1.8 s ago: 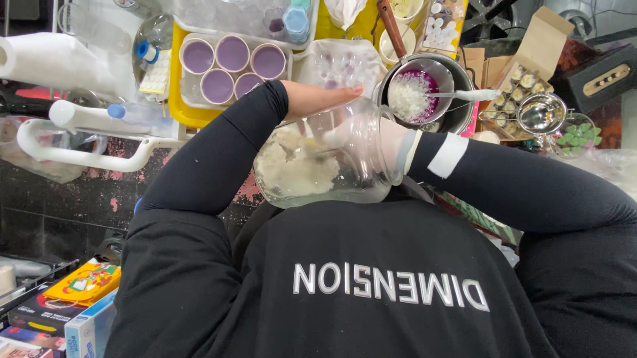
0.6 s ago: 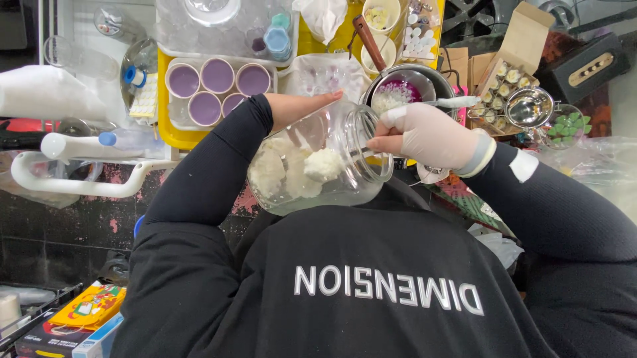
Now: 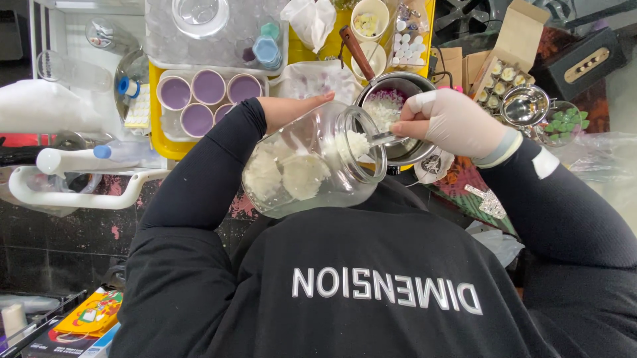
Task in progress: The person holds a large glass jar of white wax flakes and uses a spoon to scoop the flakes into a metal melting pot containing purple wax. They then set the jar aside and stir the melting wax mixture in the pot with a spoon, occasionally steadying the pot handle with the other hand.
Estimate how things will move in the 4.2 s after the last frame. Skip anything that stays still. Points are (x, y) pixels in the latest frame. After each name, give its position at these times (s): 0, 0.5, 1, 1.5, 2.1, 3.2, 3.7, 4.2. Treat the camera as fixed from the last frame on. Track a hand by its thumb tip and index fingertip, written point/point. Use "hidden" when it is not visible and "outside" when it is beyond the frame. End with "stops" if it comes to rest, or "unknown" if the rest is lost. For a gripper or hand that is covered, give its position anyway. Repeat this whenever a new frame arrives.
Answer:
metal scoop spoon: (370, 142) (416, 107) (406, 115) (405, 112) (419, 94) (316, 162) (290, 180) (304, 163)
left hand: (330, 92)/(318, 141) (316, 97)/(327, 103) (312, 115)/(321, 91) (317, 97)/(325, 90) (315, 102)/(325, 92) (334, 101)/(335, 124) (336, 105)/(335, 110) (337, 106)/(333, 110)
right hand: (393, 131)/(402, 134) (454, 96)/(461, 106) (432, 129)/(437, 123) (438, 133)/(433, 126) (459, 102)/(466, 112) (315, 153)/(315, 163) (349, 190)/(298, 173) (336, 169)/(321, 157)

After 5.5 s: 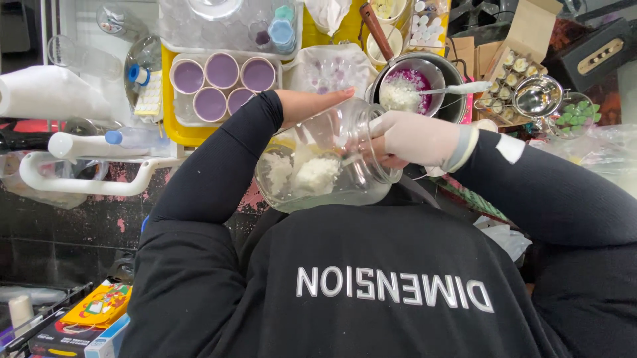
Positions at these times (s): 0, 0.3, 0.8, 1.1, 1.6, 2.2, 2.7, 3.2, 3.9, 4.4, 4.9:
large glass jar: (326, 156) (325, 153) (324, 155) (320, 155) (318, 156) (318, 152) (317, 153) (319, 157) (316, 164) (308, 168) (261, 177)
metal scoop spoon: (336, 164) (360, 148) (378, 135) (393, 125) (439, 96) (415, 107) (428, 91) (432, 83) (332, 161) (284, 177) (272, 183)
left hand: (350, 92)/(338, 134) (342, 86)/(330, 131) (338, 85)/(336, 105) (329, 88)/(333, 90) (326, 88)/(328, 88) (326, 78)/(332, 108) (321, 84)/(321, 88) (320, 87)/(321, 90) (322, 100)/(322, 102) (305, 103)/(314, 99) (228, 111)/(265, 141)
right hand: (362, 152)/(348, 160) (389, 132)/(371, 139) (409, 120)/(387, 128) (427, 113)/(402, 119) (477, 89)/(455, 90) (453, 134)/(426, 102) (465, 124)/(442, 95) (464, 112)/(450, 91) (355, 167)/(338, 163) (336, 194)/(287, 179) (292, 90)/(296, 81)

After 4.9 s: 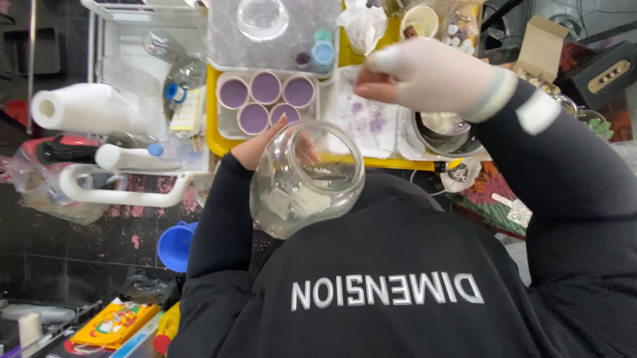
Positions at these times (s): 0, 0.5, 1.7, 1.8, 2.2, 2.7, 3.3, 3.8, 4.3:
large glass jar: (307, 179) (267, 191) (255, 180) (254, 179) (255, 179) (258, 179) (282, 179) (282, 181) (278, 183)
glass jar lid: (262, 18) (262, 18) (279, 17) (276, 15) outside (281, 94) (291, 158) (291, 164) (295, 167)
metal scoop spoon: (317, 185) (279, 184) (260, 168) (258, 168) (260, 172) hidden hidden hidden hidden
left hand: (281, 116)/(310, 145) (232, 134)/(268, 155) (227, 127)/(257, 151) (225, 126)/(256, 150) (227, 123)/(258, 150) (229, 117)/(264, 149) (255, 121)/(278, 128) (261, 118)/(280, 125) (274, 125)/(291, 130)
right hand: (362, 93)/(361, 87) (312, 45)/(239, 13) (307, 47)/(259, 11) (307, 45)/(258, 9) (291, 34)/outside (291, 102)/(293, 60) (310, 197)/(321, 133) (319, 215)/(291, 137) (309, 219)/(297, 149)

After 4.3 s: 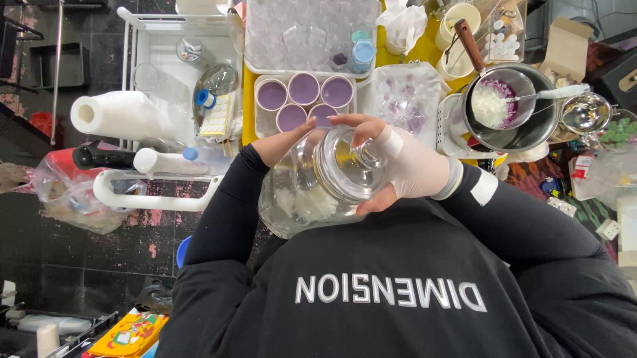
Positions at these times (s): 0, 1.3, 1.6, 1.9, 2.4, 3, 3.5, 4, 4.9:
large glass jar: (320, 182) (317, 188) (323, 187) (326, 184) (362, 165) (517, 230) (626, 192) (580, 151) (566, 148)
glass jar lid: (354, 163) (353, 176) (366, 175) (380, 187) (412, 173) (559, 275) (627, 205) (587, 159) (573, 148)
left hand: (310, 124)/(323, 129) (320, 122)/(331, 128) (328, 123)/(335, 127) (327, 132)/(330, 128) (305, 134)/(319, 128) (436, 165)/(449, 149) (461, 191)/(465, 187) (462, 192)/(462, 190) (469, 168)/(473, 167)
right hand: (365, 216)/(354, 146) (353, 192)/(360, 166) (377, 221)/(338, 146) (393, 224)/(358, 168) (426, 211)/(380, 159) (531, 312)/(499, 237) (593, 235)/(605, 181) (549, 172)/(581, 146) (544, 151)/(591, 156)

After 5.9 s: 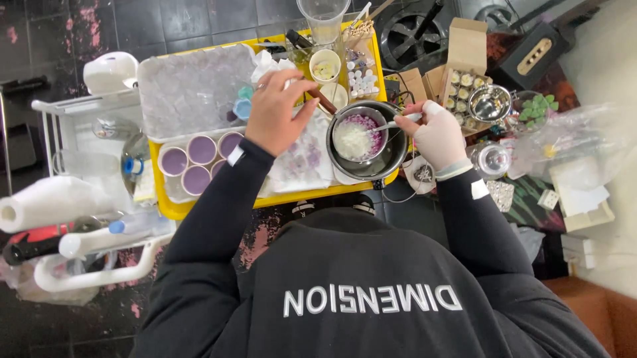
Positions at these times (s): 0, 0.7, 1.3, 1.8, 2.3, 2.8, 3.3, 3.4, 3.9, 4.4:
spoon with white-wrapped handle: (391, 124) (381, 130) (406, 146) (409, 133) (388, 139) (392, 154) (398, 136) (395, 152) (395, 131) (398, 152)
small metal melting pot with wooden handle: (359, 134) (369, 128) (374, 136) stops
left hand: (313, 100)/(311, 87) (322, 117)/(318, 111) (329, 134)/(326, 126) (328, 144)/(326, 137) stops
right hand: (397, 119)/(405, 111) (403, 151)/(405, 142) (414, 148)/(415, 145) (411, 125)/(415, 124) (398, 141)/(398, 141) (403, 153)/(402, 150) (416, 133)/(419, 131) (415, 141)/(417, 140) (412, 141)/(415, 138) (409, 146)/(416, 144)

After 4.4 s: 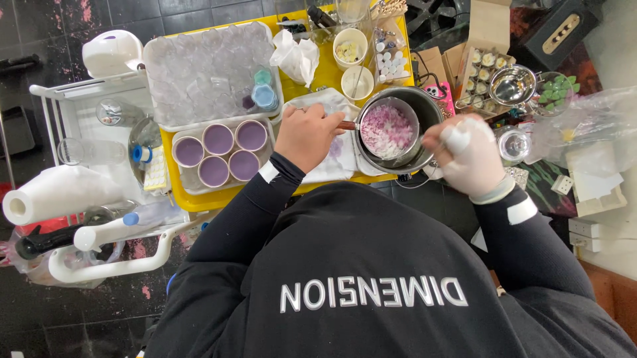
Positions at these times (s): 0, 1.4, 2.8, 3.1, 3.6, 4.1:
spoon with white-wrapped handle: (418, 142) (402, 152) (402, 140) (404, 159) (401, 138) (412, 152)
right hand: (424, 138)/(432, 136) (420, 169)/(406, 164) (408, 156)/(407, 148) (411, 165)/(416, 162) (408, 155)/(406, 152) (413, 144)/(419, 140)

